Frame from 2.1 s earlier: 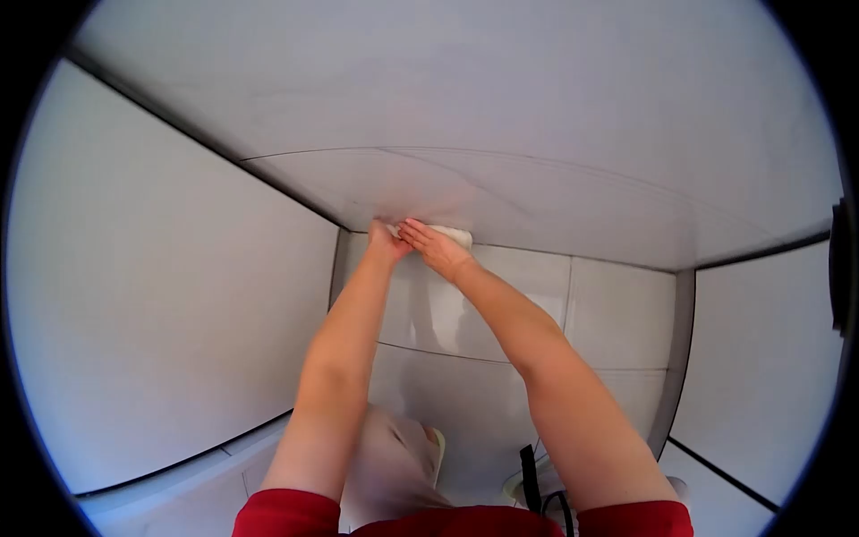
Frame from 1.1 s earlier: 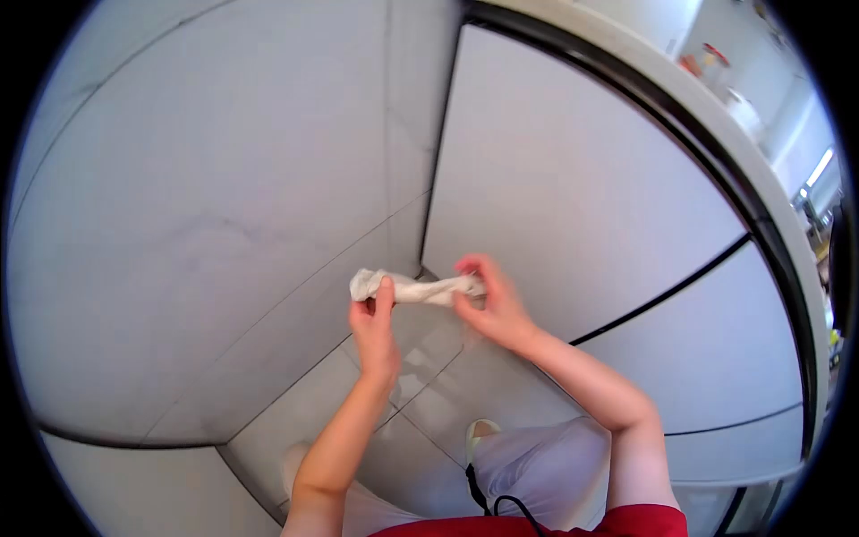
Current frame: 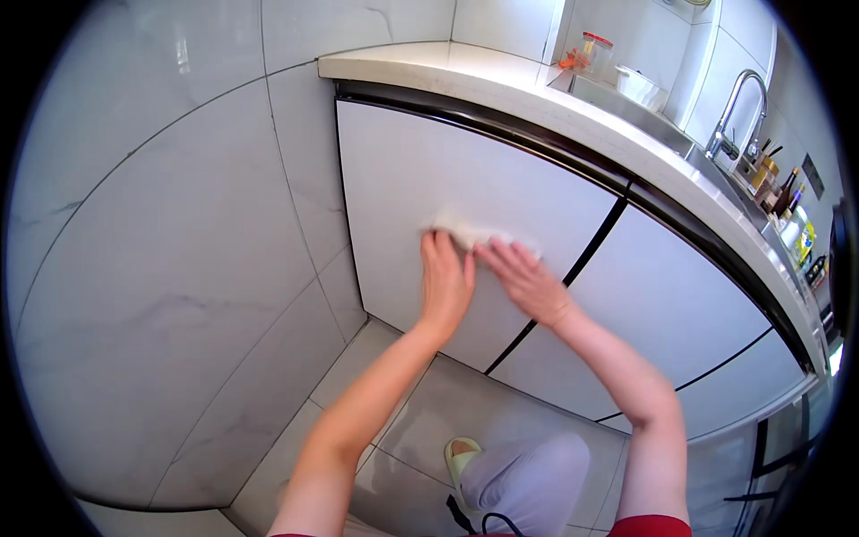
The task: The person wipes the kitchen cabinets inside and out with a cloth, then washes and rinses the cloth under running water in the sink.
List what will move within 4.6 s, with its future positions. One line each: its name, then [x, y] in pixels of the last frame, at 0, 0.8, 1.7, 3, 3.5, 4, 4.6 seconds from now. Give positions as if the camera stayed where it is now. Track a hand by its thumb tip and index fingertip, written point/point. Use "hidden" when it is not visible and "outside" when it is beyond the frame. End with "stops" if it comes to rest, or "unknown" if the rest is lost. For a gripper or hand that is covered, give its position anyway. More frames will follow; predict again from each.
white cleaning cloth: [472, 235] [542, 155] [348, 98] [423, 339] [360, 292] [459, 358] [488, 236]
left hand: [468, 254]/[450, 226] [525, 181]/[525, 140] [347, 113]/[343, 93] [417, 337]/[414, 332] [361, 297]/[368, 292] [453, 363]/[463, 362] [474, 272]/[463, 233]
right hand: [510, 278]/[493, 252] [573, 197]/[559, 160] [370, 132]/[360, 107] [449, 358]/[434, 347] [387, 309]/[368, 296] [477, 373]/[461, 361] [547, 263]/[507, 247]

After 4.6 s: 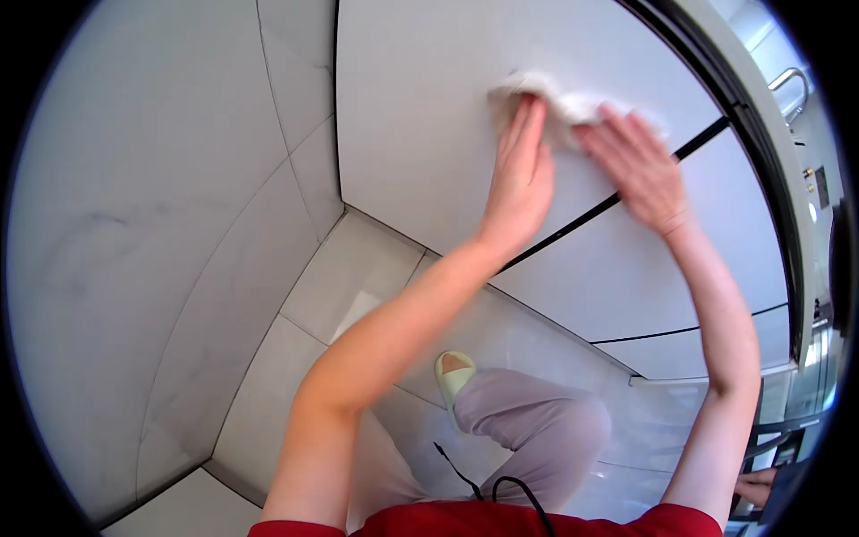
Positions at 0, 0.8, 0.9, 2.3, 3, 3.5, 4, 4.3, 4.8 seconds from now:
white cleaning cloth: [566, 105] [638, 77] [594, 116] [600, 170] [717, 182] [616, 253] [518, 292] [540, 290] [769, 252]
left hand: [547, 148]/[534, 93] [604, 114]/[632, 97] [567, 143]/[584, 127] [585, 194]/[602, 181] [699, 202]/[721, 191] [597, 262]/[617, 256] [496, 306]/[513, 297] [515, 298]/[526, 286] [759, 247]/[776, 236]
right hand: [628, 160]/[588, 126] [652, 137]/[645, 97] [617, 175]/[604, 139] [600, 221]/[596, 194] [711, 232]/[711, 208] [622, 289]/[615, 272] [538, 314]/[525, 304] [567, 312]/[555, 299] [772, 272]/[773, 256]

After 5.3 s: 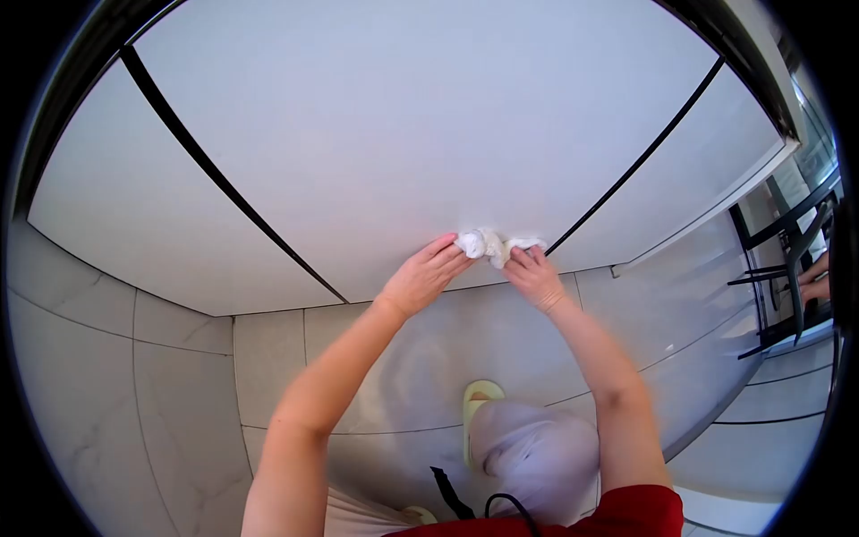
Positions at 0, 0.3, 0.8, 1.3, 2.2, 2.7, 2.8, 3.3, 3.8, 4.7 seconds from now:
white cleaning cloth: [494, 246] [503, 199] [493, 212] [494, 212] outside outside outside outside outside [763, 108]
left hand: [447, 268]/[481, 248] [439, 238]/[474, 204] [439, 267]/[474, 225] [444, 267]/[476, 223] [334, 64]/outside [271, 83]/outside [276, 88]/outside [339, 30]/outside outside unknown
right hand: [515, 271]/[499, 262] [531, 237]/[514, 219] [518, 254]/[508, 226] [518, 252]/[509, 221] [477, 32]/outside [471, 44]/outside [491, 60]/outside [428, 42]/outside outside [745, 111]/[761, 104]

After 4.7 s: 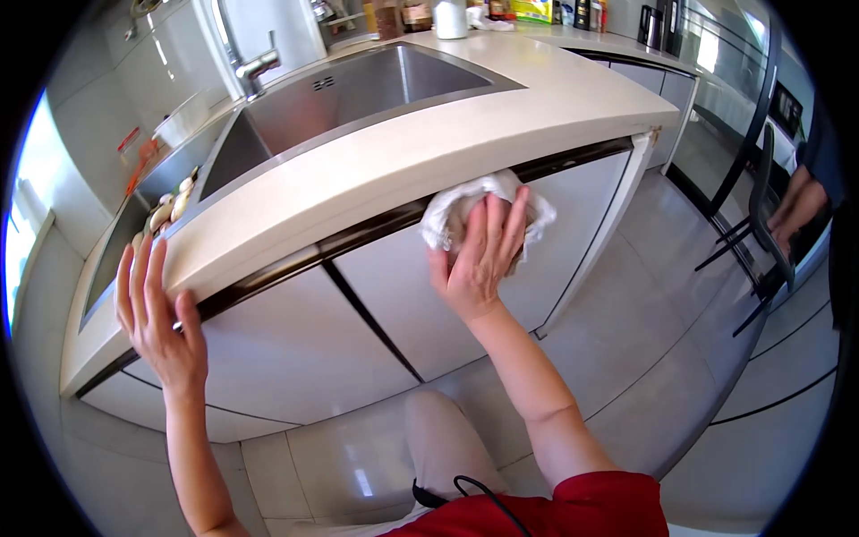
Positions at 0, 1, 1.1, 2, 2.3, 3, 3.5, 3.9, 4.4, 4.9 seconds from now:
white cleaning cloth: [481, 201] [496, 199] [492, 201] [471, 209] [622, 155] [555, 310] [589, 227] [553, 311] [457, 379] [473, 328]
left hand: [182, 285]/[157, 243] [433, 282]/[471, 243] [423, 286]/[461, 252] [418, 301]/[445, 265] [420, 291]/[450, 257] [454, 300]/[491, 267] unknown
right hand: [433, 243]/[475, 198] [481, 236]/[487, 208] [484, 238]/[487, 208] [471, 228]/[475, 204] [603, 165]/[619, 147] [544, 308]/[548, 305] [578, 239]/[575, 229] [541, 313]/[544, 308] [441, 366]/[436, 357] [476, 321]/[463, 312]

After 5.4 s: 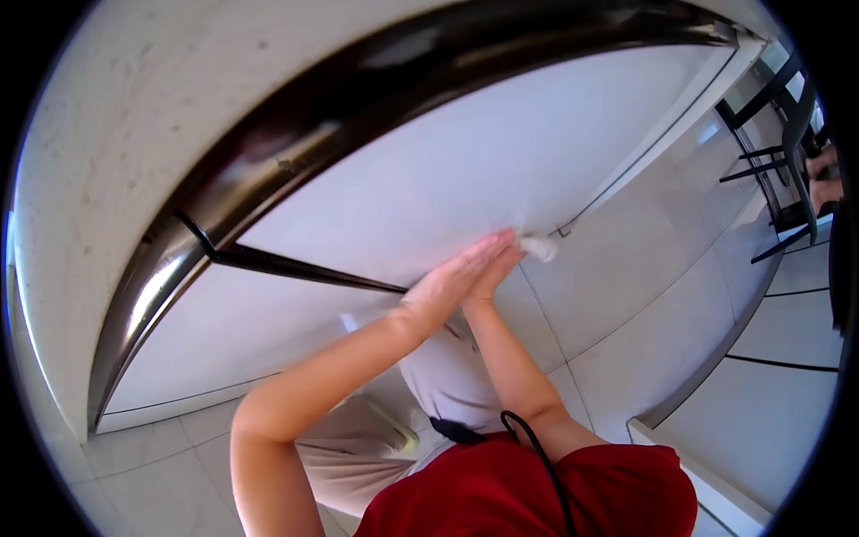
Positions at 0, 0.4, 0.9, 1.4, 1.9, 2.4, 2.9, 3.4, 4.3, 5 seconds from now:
white cleaning cloth: [534, 246] [501, 255] [415, 281] [413, 304] [234, 332] [296, 327] [378, 321] [355, 334] [218, 388] [188, 428]
left hand: [468, 278]/[511, 248] [430, 307]/[455, 284] [381, 356]/[421, 315] [369, 354]/[389, 331] [193, 359]/[177, 366] [261, 363]/[257, 356] [347, 355]/[348, 339] [344, 351]/[337, 344] [207, 397]/[202, 393] [173, 443]/[171, 425]
right hand: [509, 241]/[518, 233] [454, 274]/[438, 268] [434, 281]/[411, 277] [433, 274]/[397, 273] [304, 323]/[324, 271] [314, 314]/[305, 301] [376, 323]/[380, 310] [350, 335]/[354, 330] [223, 388]/[217, 386] [205, 435]/[197, 423]

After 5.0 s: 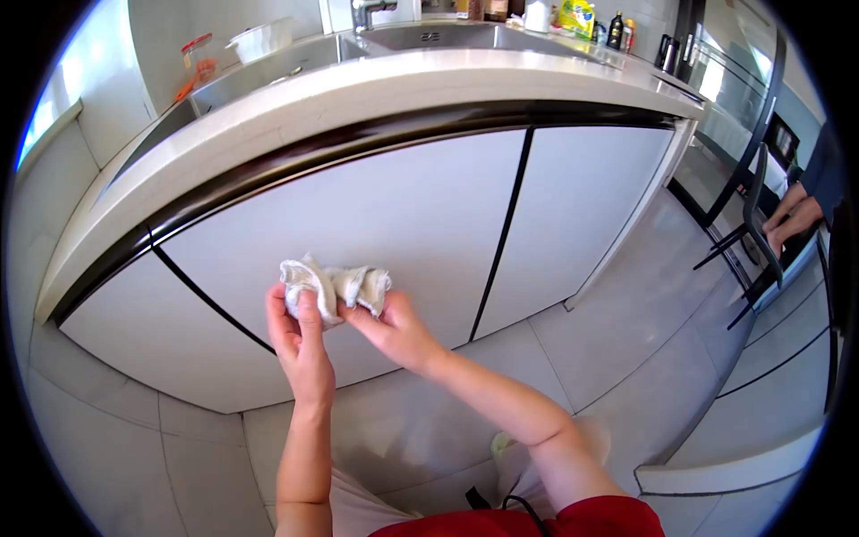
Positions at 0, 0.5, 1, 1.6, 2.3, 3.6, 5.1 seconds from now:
white cleaning cloth: [333, 287] [523, 258] [635, 183] [679, 229] [628, 244] [603, 361] [464, 410]
white cabinet door with dark trim: [570, 222] [570, 222] [625, 180] [614, 225] [607, 228] [672, 273] [685, 269]
left hand: [302, 294]/[304, 283] [464, 170]/[487, 148] [561, 103]/[581, 99] [618, 147]/[597, 129] [614, 234]/[580, 179] [612, 351]/[613, 319] [505, 376]/[486, 370]
right hand: [348, 302]/[337, 293] [586, 152]/[562, 135] [612, 115]/[592, 104] [612, 96]/[603, 133] [607, 165]/[629, 136] [748, 270]/[760, 237] [573, 370]/[592, 361]

